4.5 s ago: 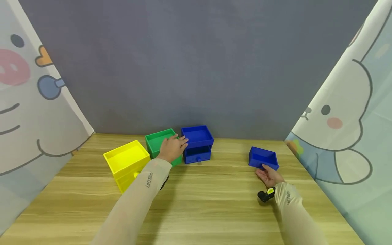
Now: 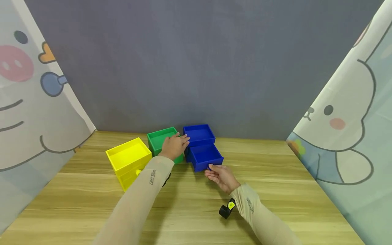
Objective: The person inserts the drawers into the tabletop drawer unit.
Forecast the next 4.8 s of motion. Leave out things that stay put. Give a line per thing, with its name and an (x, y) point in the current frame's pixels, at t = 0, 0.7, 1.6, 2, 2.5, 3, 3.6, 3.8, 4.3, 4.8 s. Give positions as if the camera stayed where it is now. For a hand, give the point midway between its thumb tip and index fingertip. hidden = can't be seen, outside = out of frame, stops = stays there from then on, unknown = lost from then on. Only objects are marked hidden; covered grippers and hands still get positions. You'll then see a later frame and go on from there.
right hand: (207, 170) (204, 168) (203, 167) (202, 167) (200, 168) (203, 166) (206, 168) (206, 168) (206, 165) (203, 161)

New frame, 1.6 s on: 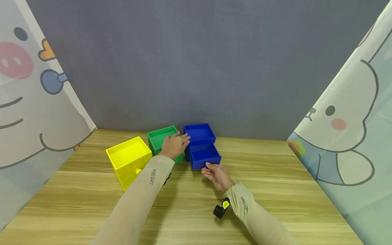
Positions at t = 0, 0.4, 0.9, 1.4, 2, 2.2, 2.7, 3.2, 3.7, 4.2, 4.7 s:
right hand: (203, 167) (203, 167) (201, 167) (204, 166) (206, 168) (207, 168) (206, 164) (203, 160) (201, 156) (201, 154) (201, 153)

